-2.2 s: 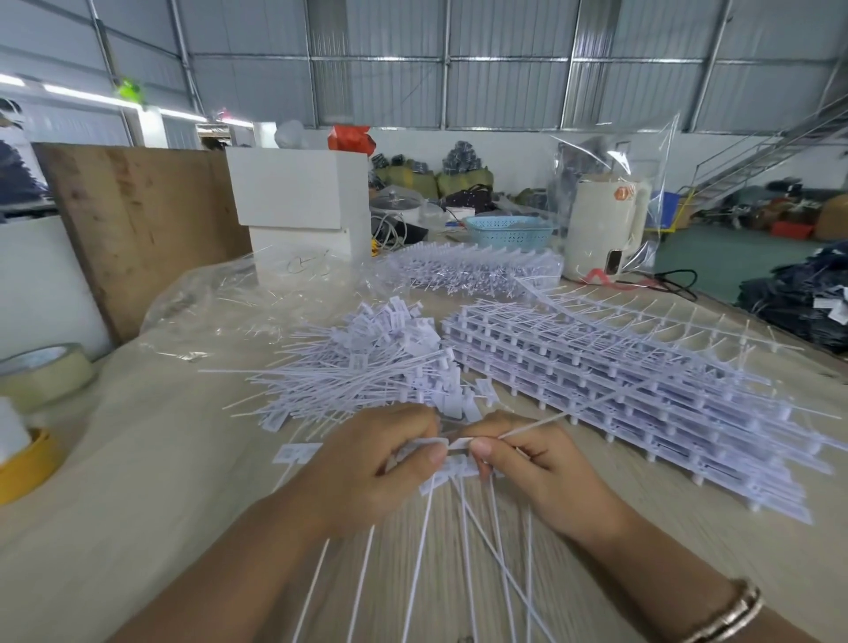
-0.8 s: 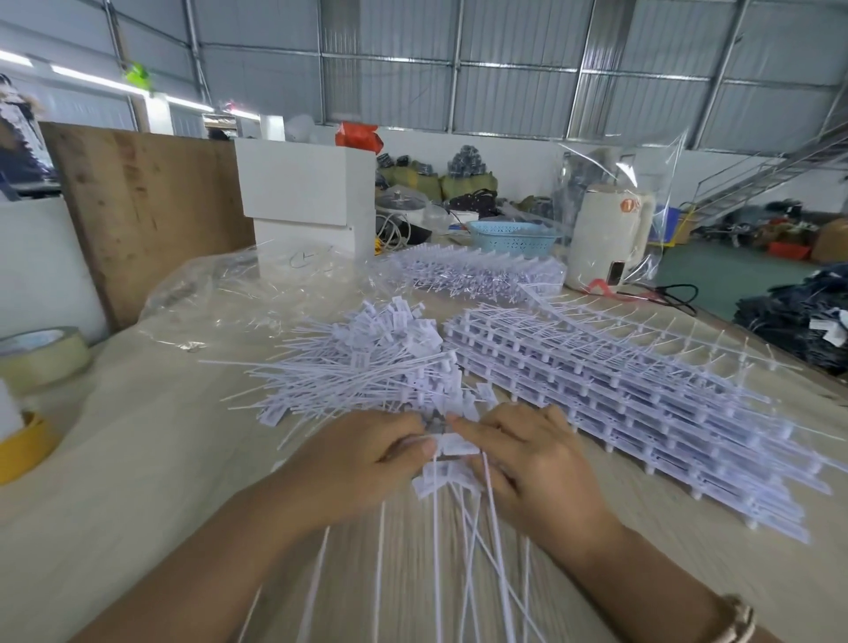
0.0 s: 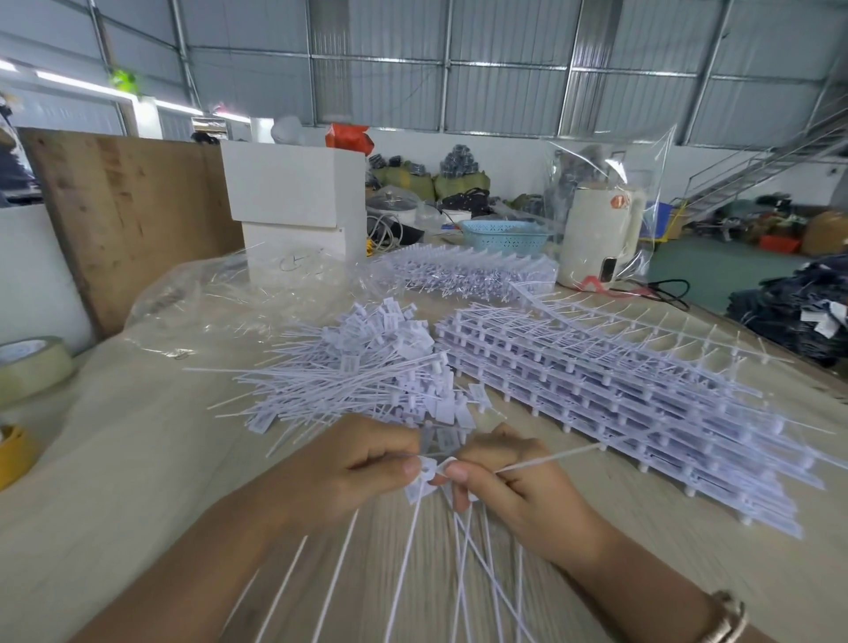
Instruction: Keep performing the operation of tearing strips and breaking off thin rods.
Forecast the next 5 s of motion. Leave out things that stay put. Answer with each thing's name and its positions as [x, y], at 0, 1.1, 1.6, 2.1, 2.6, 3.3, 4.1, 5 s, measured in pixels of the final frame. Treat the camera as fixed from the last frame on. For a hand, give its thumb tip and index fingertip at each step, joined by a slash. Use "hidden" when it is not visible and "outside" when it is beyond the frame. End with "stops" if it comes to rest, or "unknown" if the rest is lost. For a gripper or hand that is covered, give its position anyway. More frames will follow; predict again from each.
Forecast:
white plastic strip of tag rods: [378, 471] [417, 446] [415, 448] [401, 454] [382, 442] [427, 442] [373, 432] [444, 443]
left hand: [429, 464]/[387, 488] [438, 439]/[443, 435] [430, 441]/[410, 463] [428, 459]/[407, 472] [392, 440]/[382, 458] [437, 444]/[439, 435] [396, 443]/[381, 466] [437, 439]/[444, 437]
right hand: [442, 451]/[428, 473] [445, 453]/[427, 418] [444, 452]/[431, 433] [444, 449]/[437, 464] [474, 444]/[431, 416] [464, 434]/[443, 415] [521, 399]/[504, 428] [466, 435]/[445, 412]

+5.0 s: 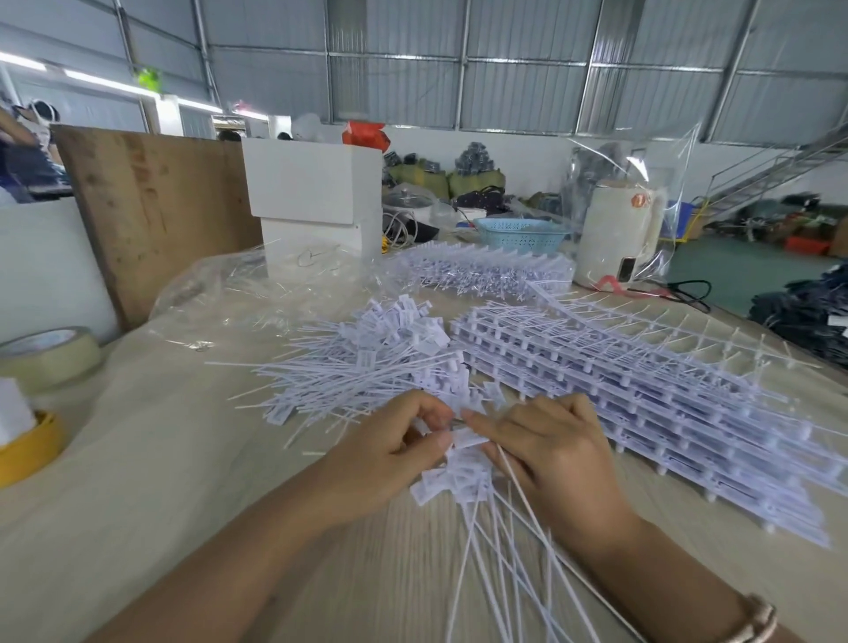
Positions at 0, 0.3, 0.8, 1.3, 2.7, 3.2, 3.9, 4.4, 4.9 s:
white plastic strip of tag rods: [457, 437] [445, 439] [408, 429] hidden hidden hidden hidden hidden hidden
left hand: [451, 434]/[458, 431] [446, 435]/[421, 463] [424, 427]/[406, 451] [453, 412]/[420, 418] [371, 349]/[389, 319] [445, 455]/[442, 451] [449, 497]/[487, 479] [383, 399]/[387, 396] [481, 421]/[486, 423]
right hand: [480, 431]/[459, 407] [469, 444]/[460, 429] [528, 402]/[507, 429] [543, 437]/[483, 391] [587, 415]/[544, 410] [477, 493]/[499, 496] [518, 436]/[489, 434] [525, 425]/[496, 422] [599, 341]/[605, 362]

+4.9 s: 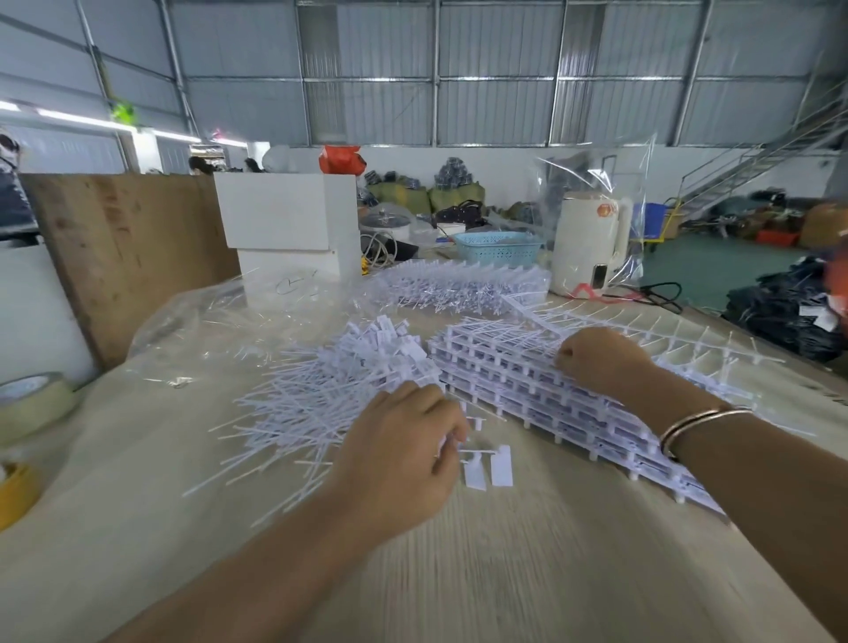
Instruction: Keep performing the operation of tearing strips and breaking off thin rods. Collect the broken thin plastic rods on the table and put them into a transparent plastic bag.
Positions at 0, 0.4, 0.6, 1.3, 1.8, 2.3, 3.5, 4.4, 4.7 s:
white plastic strip of tag rods: [623, 369] [624, 358] [618, 337] [370, 398] [265, 498] [265, 494] [258, 506] [277, 491] [290, 490]
left hand: [452, 444]/[458, 445] [527, 410]/[540, 412] [523, 342]/[534, 353] [402, 374]/[410, 389] [447, 445]/[409, 470] [434, 494]/[404, 502] [423, 483]/[396, 505] [405, 483]/[433, 446] [418, 464]/[425, 478]
right hand: [568, 354]/[576, 373] [568, 323]/[592, 354] [560, 293]/[581, 311] [565, 306]/[549, 337] [469, 440]/[456, 420] [481, 432]/[467, 466] [445, 478]/[427, 461] [478, 487]/[439, 445] [449, 473]/[436, 453]

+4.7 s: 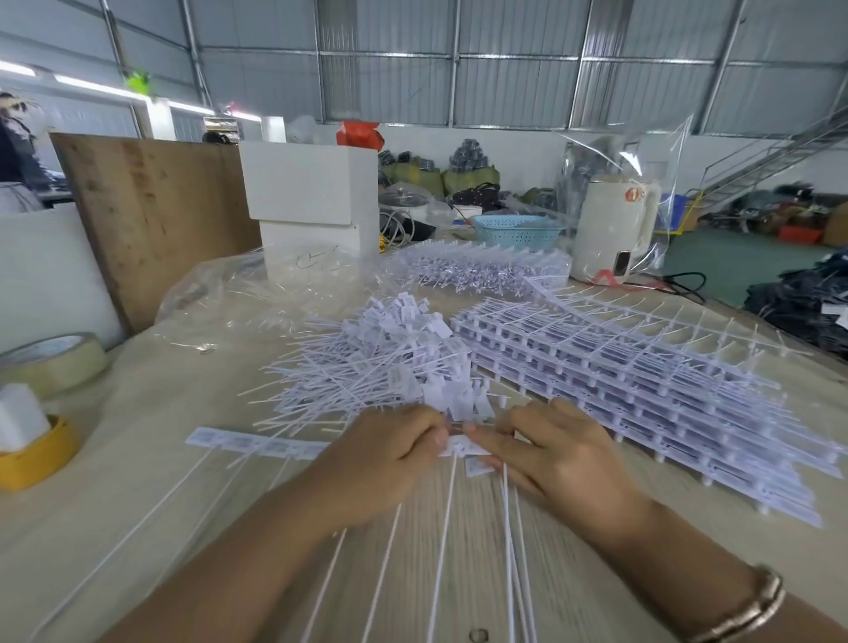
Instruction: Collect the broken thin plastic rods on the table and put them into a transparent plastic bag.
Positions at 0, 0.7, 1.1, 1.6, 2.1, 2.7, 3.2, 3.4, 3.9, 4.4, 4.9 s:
white plastic strip of tag rods: [325, 451] [322, 435] [350, 452] [378, 432] [363, 425] [398, 436] [386, 437] [377, 438] [401, 443] [419, 436] [415, 446]
left hand: [449, 433]/[455, 447] [413, 426]/[445, 431] [465, 438]/[485, 411] [453, 438]/[443, 450] [412, 425]/[449, 425] [456, 429]/[457, 440] [453, 439]/[449, 448] [431, 431]/[454, 427] [458, 437]/[472, 416] [445, 442]/[445, 450] [444, 453]/[449, 451]
right hand: [481, 443]/[467, 423] [523, 459]/[471, 419] [471, 453]/[449, 426] [480, 448]/[460, 424] [530, 456]/[472, 409] [487, 430]/[471, 402] [524, 411]/[501, 388] [520, 446]/[493, 394] [472, 455]/[454, 427] [486, 454]/[467, 430] [505, 431]/[478, 426]

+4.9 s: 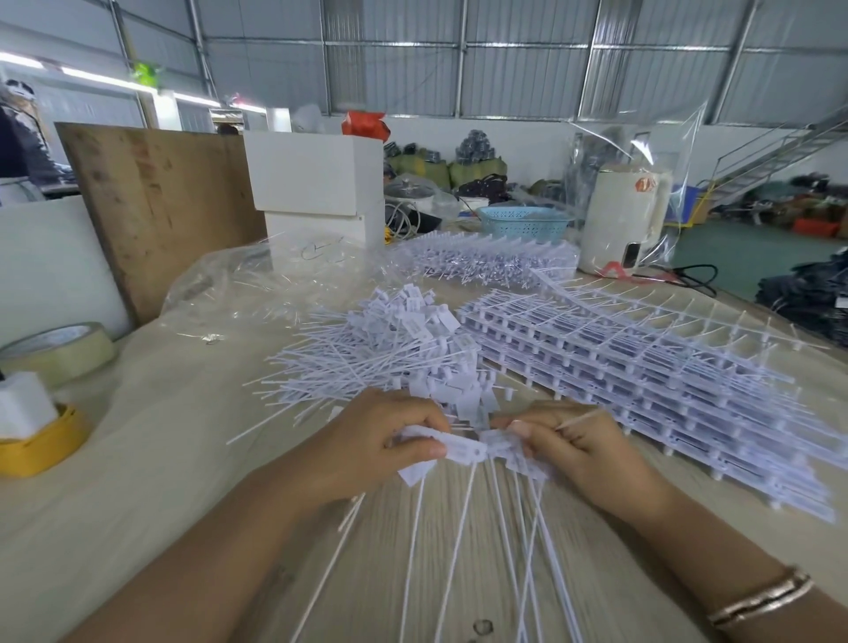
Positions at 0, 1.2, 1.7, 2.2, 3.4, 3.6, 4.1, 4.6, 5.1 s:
white plastic strip of tag rods: [421, 437] [441, 432] [439, 432] [452, 430] [424, 416] [429, 421] [480, 425] [469, 435] hidden
left hand: [450, 445]/[455, 443] [460, 439]/[454, 441] [433, 422]/[463, 416] [447, 423]/[472, 414] [427, 421]/[438, 433] [416, 425]/[459, 404] [458, 408]/[455, 436] [463, 422]/[463, 447] [464, 407]/[452, 398]
right hand: [512, 422]/[484, 418] [493, 435]/[472, 414] [520, 430]/[492, 382] [507, 438]/[461, 408] [533, 425]/[512, 389] [528, 452]/[477, 419] [501, 424]/[484, 388] [497, 427]/[467, 425] [521, 429]/[471, 386]

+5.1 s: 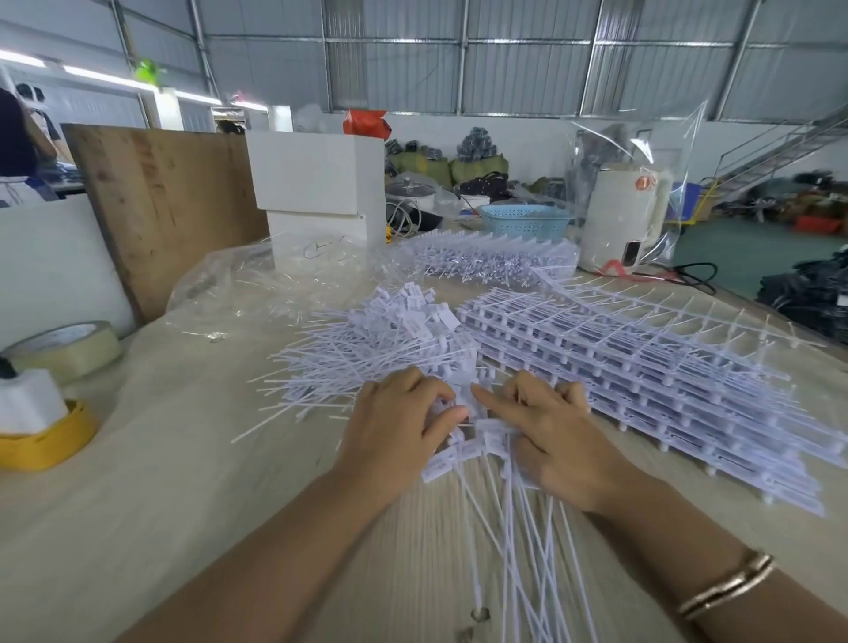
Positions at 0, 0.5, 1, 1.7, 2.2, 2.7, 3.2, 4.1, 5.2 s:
pile of loose white plastic rods: [388, 345] [388, 345] [388, 345] [388, 343] [403, 353] [393, 350] [384, 344] [397, 346] [374, 372]
transparent plastic bag: [276, 285] [276, 285] [276, 285] [276, 285] [276, 285] [263, 282] [248, 295] [215, 326] [230, 321]
left hand: [462, 403]/[451, 395] [546, 503]/[442, 540] [429, 472]/[443, 444] [402, 403]/[429, 357] [393, 363]/[394, 376] [292, 342]/[297, 341] [288, 292]/[299, 300] [374, 389]/[380, 399] [319, 219]/[323, 207]
right hand: [517, 425]/[469, 383] [552, 538]/[550, 583] [558, 503]/[505, 517] [385, 496]/[400, 469] [405, 400]/[400, 429] [425, 441]/[411, 445] [400, 423]/[393, 446] [384, 350]/[377, 385] [307, 275]/[359, 269]

